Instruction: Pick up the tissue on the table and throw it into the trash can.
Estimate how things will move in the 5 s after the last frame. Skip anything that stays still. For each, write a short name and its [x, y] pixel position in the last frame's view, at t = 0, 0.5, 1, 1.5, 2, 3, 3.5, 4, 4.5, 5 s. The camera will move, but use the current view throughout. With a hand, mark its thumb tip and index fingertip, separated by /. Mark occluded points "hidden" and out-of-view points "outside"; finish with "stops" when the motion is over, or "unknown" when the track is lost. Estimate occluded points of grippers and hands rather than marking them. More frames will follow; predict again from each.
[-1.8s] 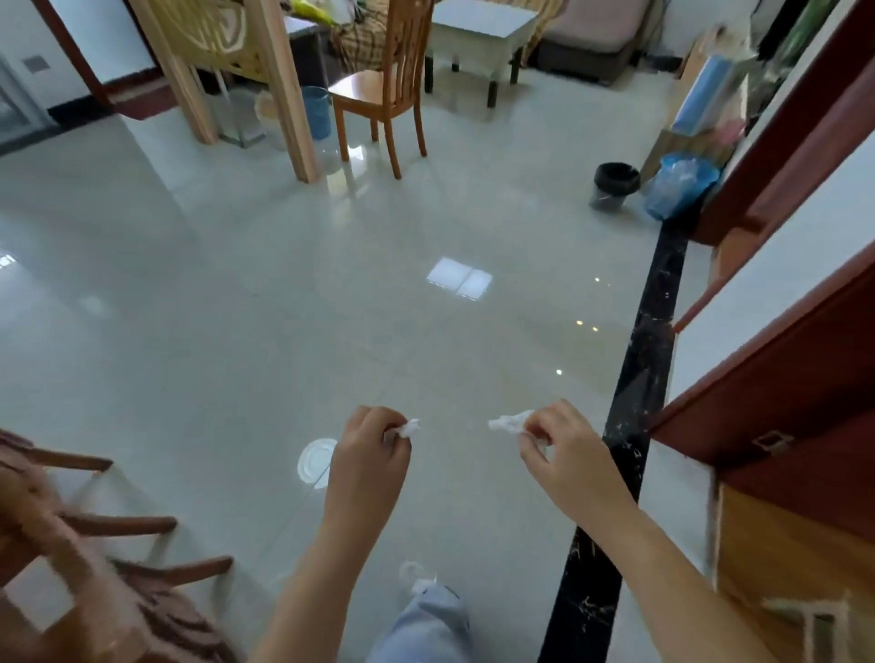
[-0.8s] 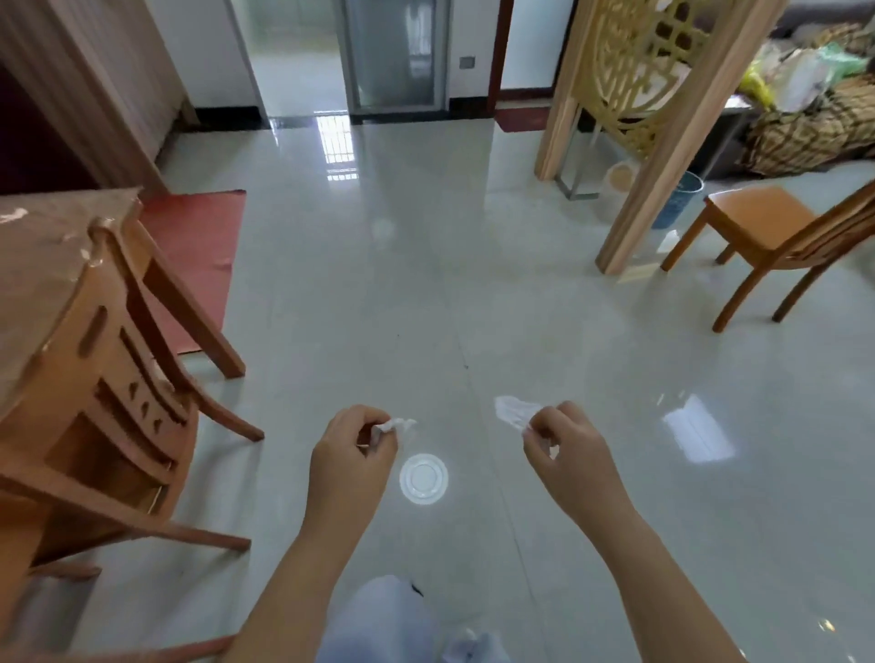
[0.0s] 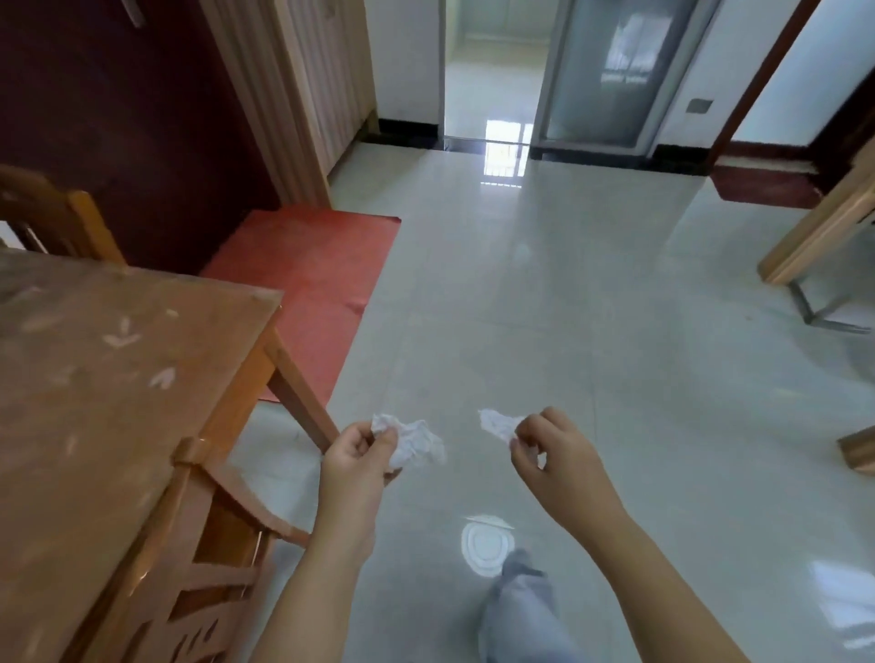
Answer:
crumpled white tissue: [407, 440] [430, 195] [286, 122] [177, 100] [29, 68] outside outside hidden hidden hidden
small white tissue piece: [500, 425] [504, 189] [340, 120] [205, 96] [29, 54] outside hidden hidden hidden hidden
left hand: [393, 422]/[400, 426] [420, 191]/[424, 186] [276, 122]/[277, 113] [167, 100]/[165, 92] [18, 68]/[17, 62] outside outside outside [59, 148]/[63, 157] [300, 143]/[315, 161]
right hand: [521, 442]/[532, 453] [515, 199]/[519, 198] [347, 122]/[350, 118] [215, 95]/[216, 92] [46, 57]/[48, 53] outside outside outside outside [246, 163]/[255, 190]

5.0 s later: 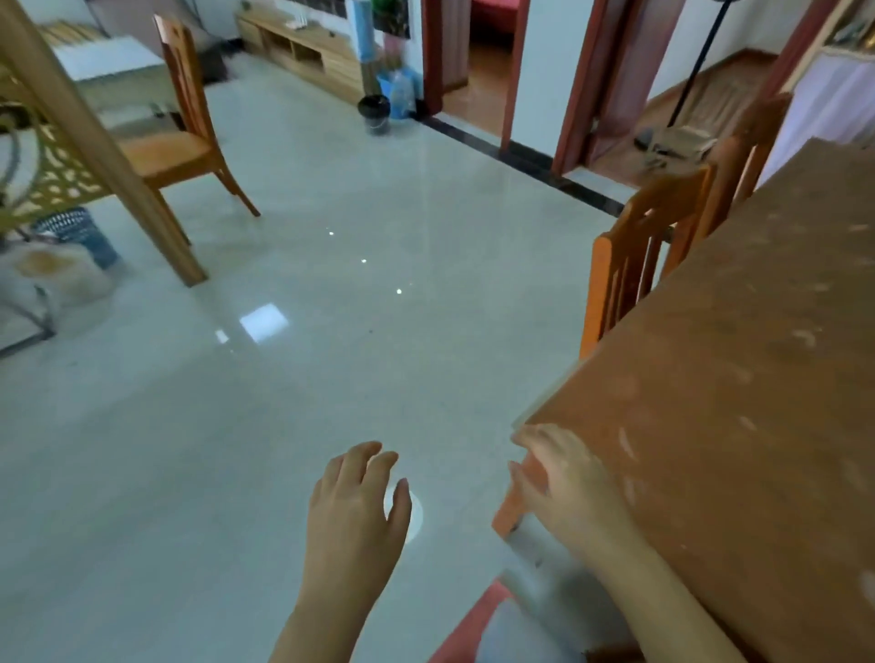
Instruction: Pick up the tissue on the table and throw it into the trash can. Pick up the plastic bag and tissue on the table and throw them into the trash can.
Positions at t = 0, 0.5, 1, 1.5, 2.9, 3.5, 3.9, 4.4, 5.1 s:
left hand: [399, 481]/[392, 468] [376, 248]/[374, 252] [390, 138]/[390, 145] [494, 108]/[497, 107] [776, 47]/[776, 57] outside outside outside outside
right hand: [514, 460]/[512, 446] [454, 253]/[458, 250] [443, 160]/[455, 157] [532, 142]/[544, 136] [808, 60]/[819, 59] outside outside outside outside

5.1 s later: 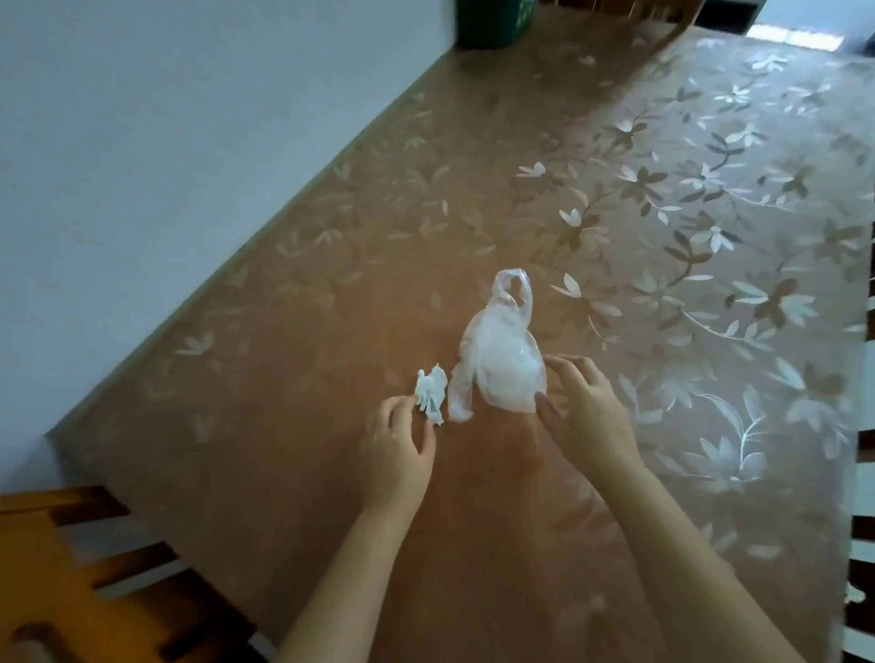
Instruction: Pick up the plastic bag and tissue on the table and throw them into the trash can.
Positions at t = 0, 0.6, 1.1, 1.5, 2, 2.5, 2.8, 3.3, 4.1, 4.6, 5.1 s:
twisted white tissue: [431, 392] [438, 389] [463, 427] [559, 561] outside hidden hidden hidden outside outside outside
translucent white plastic bag: [502, 358] [506, 357] [566, 416] [665, 576] outside hidden hidden hidden outside outside outside
left hand: [426, 428]/[417, 404] [435, 397]/[437, 383] [453, 420]/[461, 412] [559, 548]/[570, 543] outside unknown
right hand: [542, 393]/[548, 357] [534, 378]/[535, 362] [597, 437]/[591, 441] [691, 606]/[692, 598] outside unknown

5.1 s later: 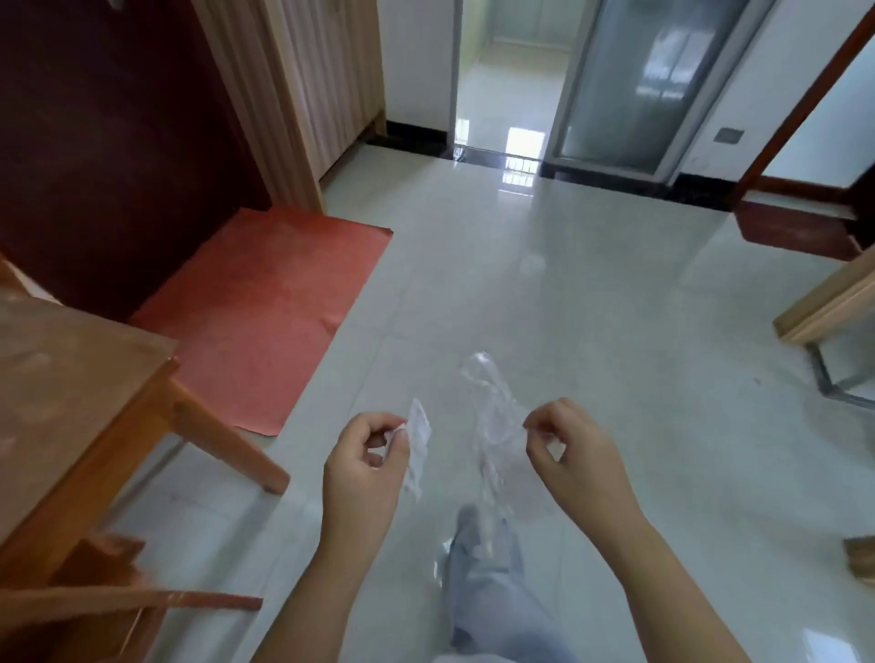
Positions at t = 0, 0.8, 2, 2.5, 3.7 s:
twisted white tissue: [416, 446] [302, 176] [28, 78] outside outside
translucent white plastic bag: [499, 444] [358, 184] [52, 67] outside outside
left hand: [399, 432]/[407, 428] [292, 173]/[294, 165] [5, 76]/[3, 67] outside outside
right hand: [535, 438]/[528, 438] [377, 175]/[370, 169] [53, 60]/[47, 55] outside outside

